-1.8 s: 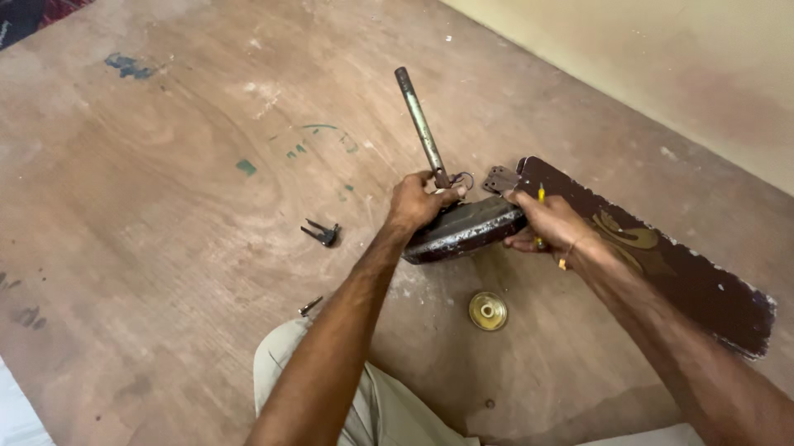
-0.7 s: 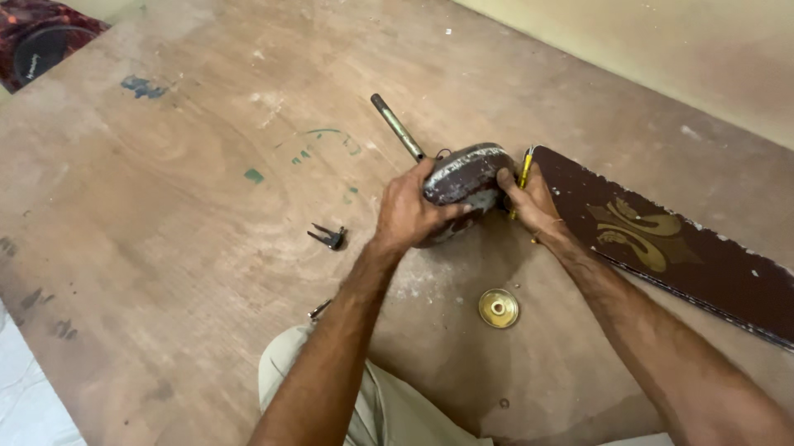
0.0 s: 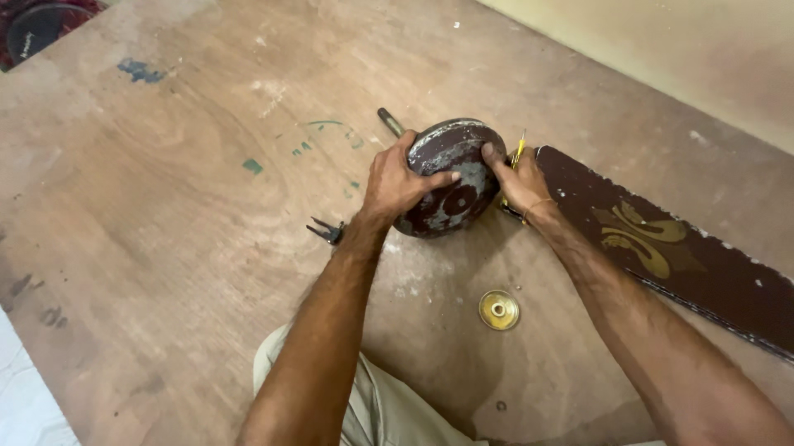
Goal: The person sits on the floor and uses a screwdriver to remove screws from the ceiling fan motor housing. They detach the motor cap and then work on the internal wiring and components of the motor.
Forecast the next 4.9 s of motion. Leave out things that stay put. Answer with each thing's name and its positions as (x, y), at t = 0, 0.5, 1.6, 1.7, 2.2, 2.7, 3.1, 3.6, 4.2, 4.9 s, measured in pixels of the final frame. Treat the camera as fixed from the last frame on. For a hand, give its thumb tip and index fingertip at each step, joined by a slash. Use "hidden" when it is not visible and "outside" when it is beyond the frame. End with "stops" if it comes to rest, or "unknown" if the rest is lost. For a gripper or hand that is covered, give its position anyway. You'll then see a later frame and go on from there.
brown ceiling fan motor housing with shaft: (450, 177) (453, 184) (455, 180) (454, 177) (457, 164) (457, 165) (458, 164) (459, 162) (465, 160) (461, 168)
yellow screwdriver: (515, 166) (549, 302) (529, 290) stops
round gold motor cap: (499, 310) (499, 310) (494, 312) (489, 304) (463, 205) (464, 205) (464, 204) stops
left hand: (453, 176)/(426, 151) (466, 153)/(417, 132) (463, 155)/(417, 134) (464, 154)/(417, 133) (467, 156)/(421, 134) (469, 154)/(424, 132) (471, 154)/(424, 131) (474, 153)/(426, 128) (476, 183)/(429, 127) (471, 189)/(429, 126)
right hand: (486, 150)/(514, 159) (541, 294)/(542, 289) (487, 336)/(487, 295) (484, 320)/(483, 283) (447, 222)/(474, 195) (451, 222)/(479, 188) (453, 223)/(480, 188) (454, 214)/(481, 188) (457, 208)/(484, 190) (525, 290)/(520, 283)

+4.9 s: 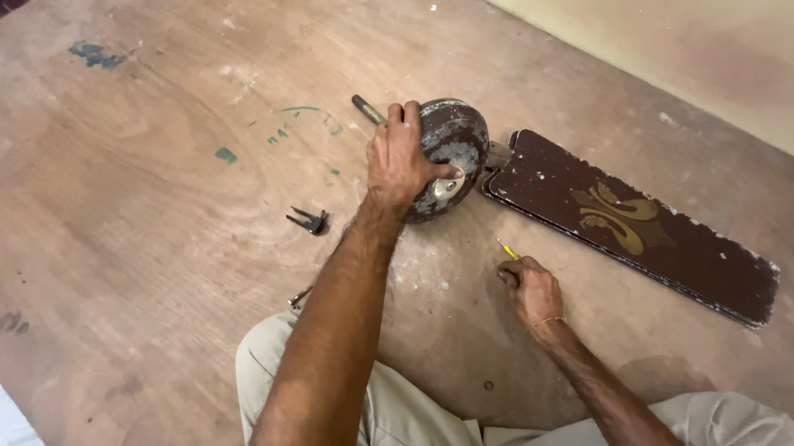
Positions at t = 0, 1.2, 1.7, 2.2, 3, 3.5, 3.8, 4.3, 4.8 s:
small screw: (501, 273) (457, 190) stops
right hand: (506, 273)/(502, 268) (460, 193)/(460, 186) (461, 192)/(463, 183) (461, 191)/(463, 183) (461, 186)/(457, 192) (457, 192)/(460, 186) (461, 191)/(461, 183) (458, 186)/(462, 185) (463, 182)/(462, 185)

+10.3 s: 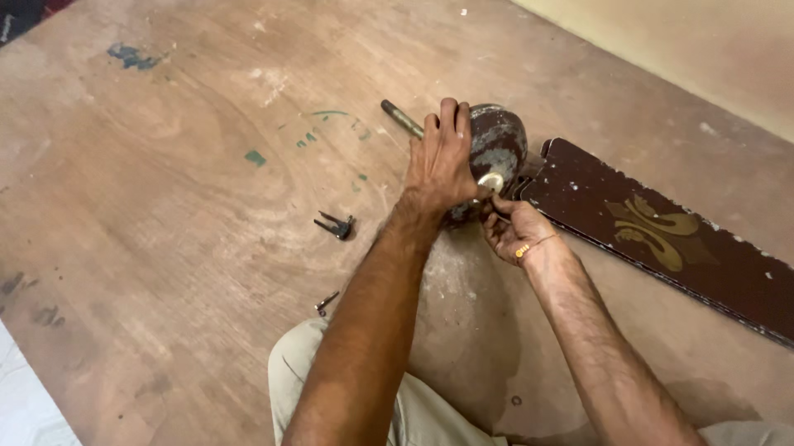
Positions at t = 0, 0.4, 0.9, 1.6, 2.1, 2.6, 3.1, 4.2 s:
right hand: (493, 194)/(488, 198) (495, 191)/(487, 195) (545, 248)/(555, 234) (491, 196)/(488, 188) (495, 200)/(493, 188) (495, 195)/(497, 186) stops

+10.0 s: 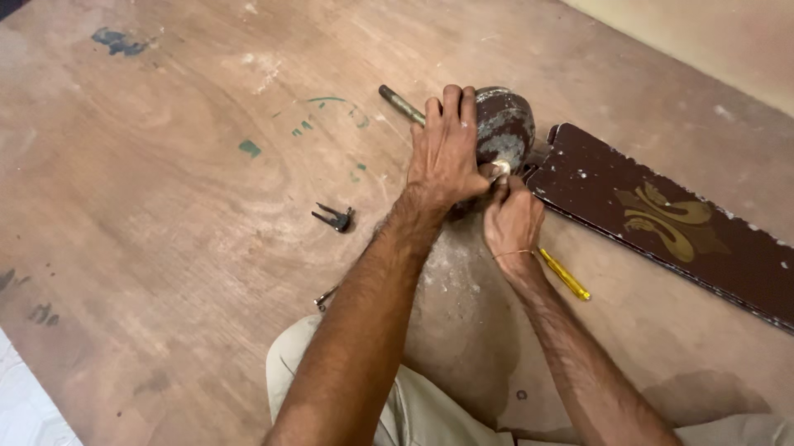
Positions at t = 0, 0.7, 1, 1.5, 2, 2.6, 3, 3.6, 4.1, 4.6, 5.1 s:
brown ceiling fan motor housing with shaft: (491, 138) (488, 139) (486, 143) (480, 144) stops
yellow screwdriver: (563, 273) (563, 269) (563, 268) (523, 220) (507, 221) (507, 216) stops
left hand: (494, 172)/(463, 89) (498, 167)/(462, 86) (492, 174)/(465, 86) (482, 193)/(458, 95) (491, 190)/(463, 98) (488, 184)/(459, 98) (492, 186)/(459, 99) (487, 189)/(457, 103) stops
right hand: (506, 183)/(501, 187) (540, 220)/(542, 220) (568, 278)/(572, 264) (517, 229)/(529, 221) (502, 227)/(514, 226) (504, 226)/(512, 219) (509, 219)/(515, 214) (514, 223)/(531, 208) (525, 202)/(521, 220) (518, 214)/(520, 213) (509, 221)/(526, 209)

